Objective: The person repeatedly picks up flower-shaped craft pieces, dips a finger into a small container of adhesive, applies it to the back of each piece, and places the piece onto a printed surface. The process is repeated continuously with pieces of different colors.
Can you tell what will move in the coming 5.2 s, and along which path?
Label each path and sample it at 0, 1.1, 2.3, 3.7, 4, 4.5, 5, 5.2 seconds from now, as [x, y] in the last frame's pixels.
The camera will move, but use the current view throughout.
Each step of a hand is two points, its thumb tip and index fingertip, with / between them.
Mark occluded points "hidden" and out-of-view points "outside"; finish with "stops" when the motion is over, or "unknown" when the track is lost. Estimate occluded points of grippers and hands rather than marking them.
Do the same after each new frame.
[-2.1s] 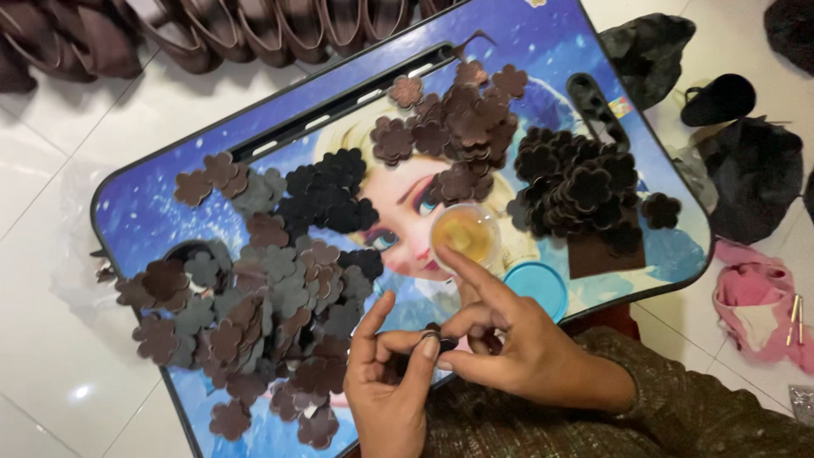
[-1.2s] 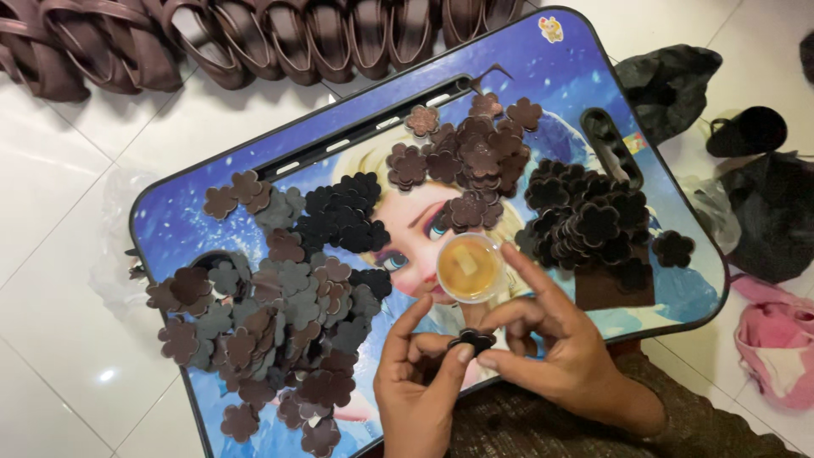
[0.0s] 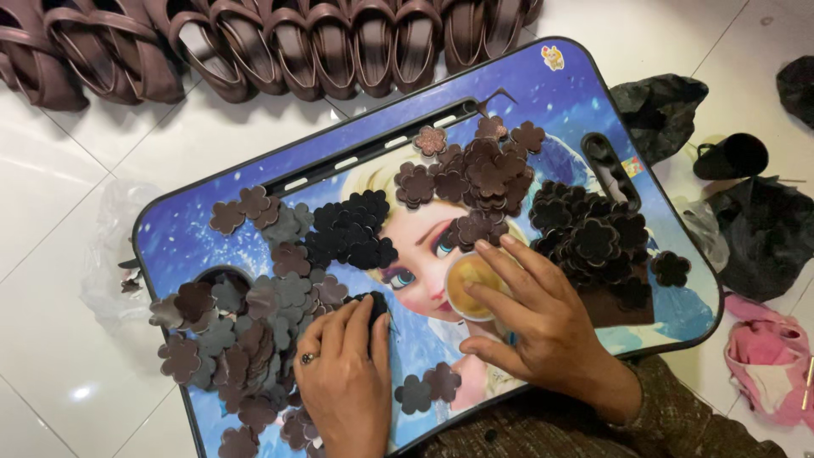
black flower cutout with white back: [374, 307] [387, 325] [447, 353] [487, 347] [480, 350] [482, 360] stops
brown flower cutout: hidden hidden hidden hidden hidden [410, 353] [444, 349] [455, 346]
left hand: [383, 318]/[365, 299] [383, 339]/[372, 330] [435, 363]/[420, 316] [356, 372]/[344, 360] [358, 367]/[338, 351] [404, 370]/[390, 350] [430, 359]/[426, 321] [437, 357]/[429, 313]
right hand: [463, 348]/[473, 285] [488, 387]/[498, 340] [485, 353]/[461, 342] [509, 354]/[530, 288] [502, 359]/[517, 293] [505, 365]/[511, 288] [513, 363]/[513, 278] [509, 358]/[504, 271]

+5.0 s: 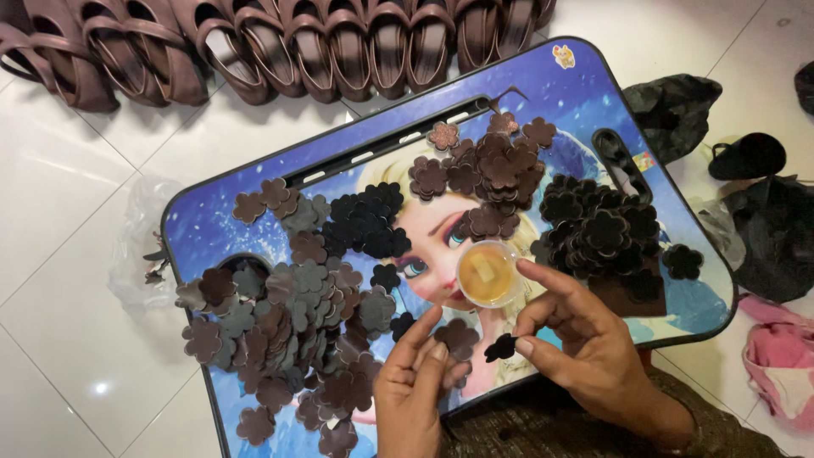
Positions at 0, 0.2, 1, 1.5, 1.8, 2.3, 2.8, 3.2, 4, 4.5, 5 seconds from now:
black flower cutout with white back: [501, 347] [496, 345] [487, 345] [477, 343] [472, 345] [475, 346] [474, 347] [475, 349] [473, 348] [481, 356] [529, 310]
brown flower cutout: [455, 338] [466, 335] [476, 339] [474, 343] [470, 345] [474, 347] [473, 348] [474, 350] [473, 349] [480, 359] [528, 313]
left hand: [441, 348]/[438, 311] [448, 345]/[441, 303] [445, 348]/[447, 308] [479, 358]/[445, 303] [470, 355]/[441, 307] [473, 354]/[445, 302] [468, 354]/[431, 302] [470, 357]/[430, 304] [467, 349]/[431, 305] [480, 364]/[448, 315] [452, 368]/[422, 326]
right hand: [523, 350]/[523, 268] [519, 344]/[515, 260] [509, 345]/[514, 257] [499, 345]/[504, 259] [494, 346]/[500, 263] [492, 355]/[492, 266] [491, 353]/[489, 266] [491, 356]/[492, 265] [508, 333]/[507, 260] [498, 369]/[492, 278] [546, 325]/[570, 233]

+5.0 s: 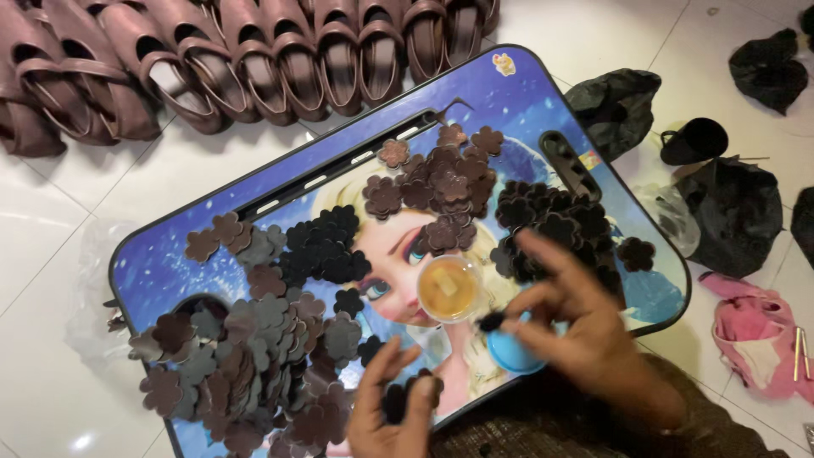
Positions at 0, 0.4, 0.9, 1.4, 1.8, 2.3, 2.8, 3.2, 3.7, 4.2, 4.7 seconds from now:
black flower cutout with white back: [492, 321] [570, 234] [566, 234] stops
brown flower cutout: [492, 323] [569, 237] hidden hidden hidden hidden hidden hidden hidden hidden hidden
black flower cutout with white back: [370, 350] [370, 350] [379, 350] [380, 349] [382, 351] [408, 361] [422, 359] [444, 369] [445, 370] [444, 378] [465, 366]
left hand: [427, 385]/[394, 346] [346, 366]/[333, 354] [391, 358]/[366, 340] [384, 360]/[369, 343] [377, 360]/[370, 353] [389, 366]/[371, 336] [404, 361]/[364, 323] [426, 374]/[383, 329] [422, 375]/[377, 330] [422, 372]/[384, 325] [356, 388]/[347, 364]
right hand: [511, 334]/[525, 239] [580, 240]/[650, 164] [533, 283]/[567, 202] [459, 357]/[460, 294] [440, 362]/[444, 290] [473, 383]/[474, 312] [496, 414]/[484, 359] [479, 389]/[443, 373] [470, 391]/[440, 378] [480, 384]/[476, 375] [490, 374]/[513, 319]

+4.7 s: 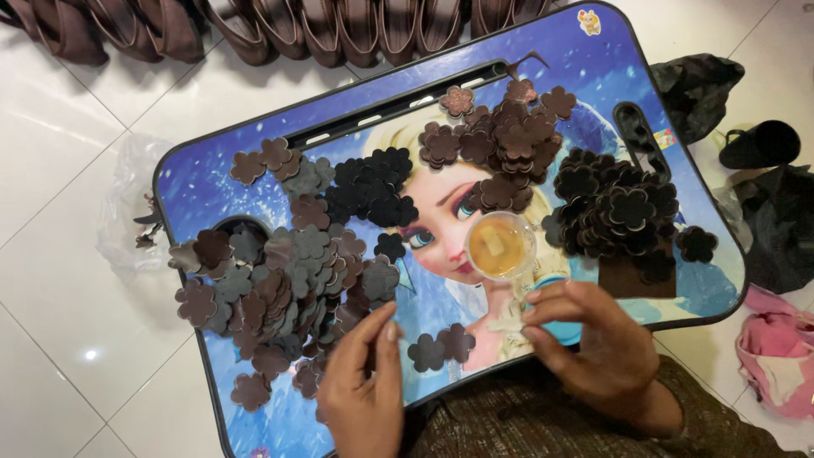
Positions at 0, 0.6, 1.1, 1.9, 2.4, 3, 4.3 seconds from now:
black flower cutout with white back: [509, 323] [493, 329] [499, 331] [485, 350] [481, 348] [473, 348] [475, 339]
gray-brown flower cutout: [426, 352] [428, 348] [441, 321] [480, 350] [477, 348] [470, 349] [474, 340]
left hand: [389, 330]/[383, 306] [441, 362]/[429, 345] [397, 326]/[431, 303] [433, 338]/[472, 322] [432, 331]/[476, 322] [472, 353]/[459, 306] [470, 346]/[430, 288]
right hand: [531, 336]/[573, 281] [521, 338]/[558, 265] [525, 332]/[547, 236] [503, 348]/[502, 237] [497, 346]/[502, 239] [501, 343]/[510, 233] [491, 338]/[502, 242]

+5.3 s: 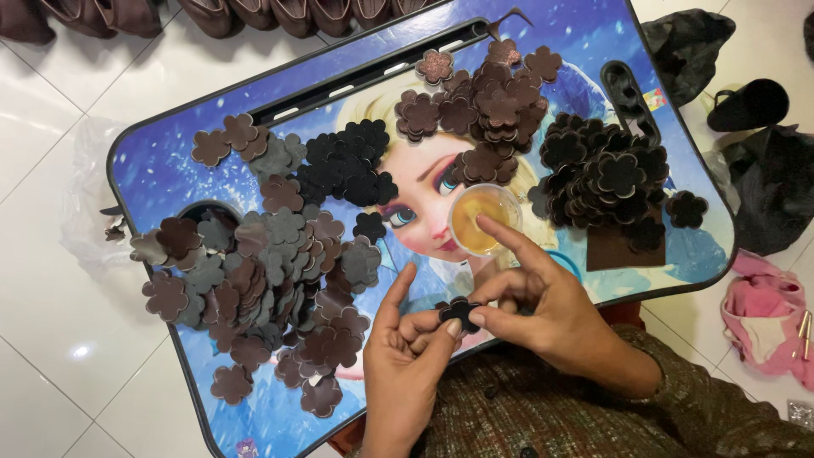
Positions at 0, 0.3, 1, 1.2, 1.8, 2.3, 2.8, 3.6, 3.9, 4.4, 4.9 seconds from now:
black flower cutout with white back: [460, 314] [462, 315] [474, 324] [501, 304] [618, 178] stops
gray-brown flower cutout: [459, 316] [461, 316] [475, 326] [501, 306] hidden hidden hidden hidden hidden hidden hidden
pile of black flower cutouts: [347, 164] [347, 164] [347, 164] [347, 164] [347, 164] [347, 164] [359, 155] [360, 210] stops
left hand: [454, 327]/[412, 269] [458, 326]/[415, 268] [471, 330]/[432, 274] [466, 331]/[434, 273] [286, 301]/[246, 273] [359, 233]/[338, 203] [400, 161]/[342, 105] [341, 257]/[331, 235] [362, 256]/[343, 236] [360, 241]/[344, 227] [368, 281]/[373, 267]
right hand: [479, 321]/[483, 222] [483, 320]/[488, 222] [495, 330]/[495, 228] [516, 308]/[529, 204] [618, 186]/[709, 106] [570, 240]/[611, 142] [523, 265]/[519, 199] [470, 289]/[475, 220] [486, 298]/[490, 225] [495, 321]/[506, 251] [532, 328]/[509, 294]

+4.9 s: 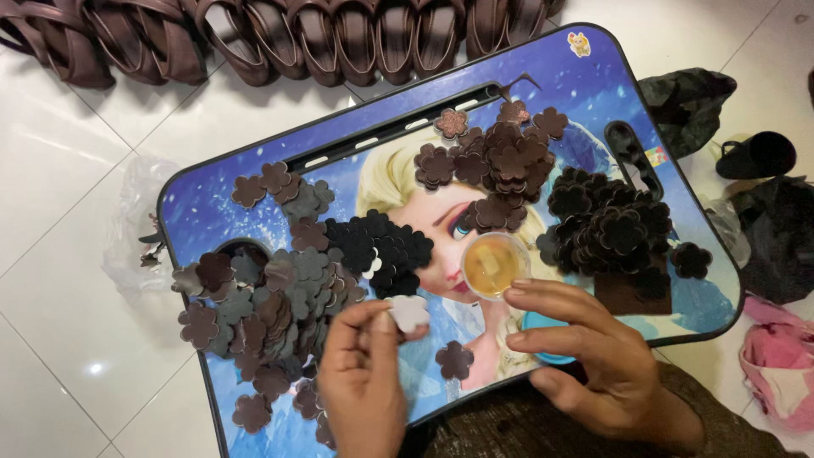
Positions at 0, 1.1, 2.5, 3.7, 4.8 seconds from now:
black flower cutout with white back: [408, 313] [468, 346] [492, 354] [483, 367] [478, 368]
brown flower cutout: hidden hidden hidden [447, 357] [472, 369]
left hand: [386, 320]/[390, 306] [446, 345]/[423, 307] [348, 359]/[353, 324] [420, 352]/[423, 332] [438, 356]/[449, 315]
right hand: [539, 373]/[517, 339] [494, 365]/[467, 353] [519, 360]/[530, 291] [512, 373]/[513, 277] [501, 373]/[496, 267]

